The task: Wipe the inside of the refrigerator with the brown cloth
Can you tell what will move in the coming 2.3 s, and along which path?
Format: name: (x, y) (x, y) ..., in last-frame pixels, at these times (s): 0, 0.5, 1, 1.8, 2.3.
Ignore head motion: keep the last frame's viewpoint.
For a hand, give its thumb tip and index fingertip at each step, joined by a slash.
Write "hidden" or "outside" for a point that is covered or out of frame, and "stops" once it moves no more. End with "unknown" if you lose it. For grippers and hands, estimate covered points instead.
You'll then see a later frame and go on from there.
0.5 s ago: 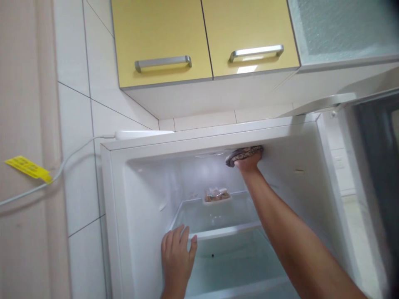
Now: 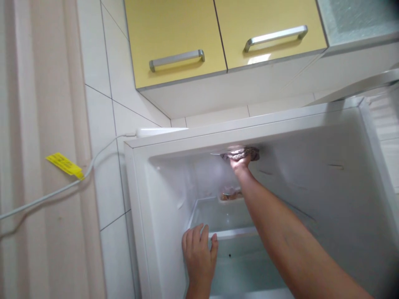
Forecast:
brown patterned cloth: (241, 154) (199, 162) (223, 155) (201, 160) (274, 147)
right hand: (239, 146)/(228, 144) (204, 154)/(193, 146) (229, 142)/(224, 142) (213, 146)/(206, 142) (294, 136)/(298, 133)

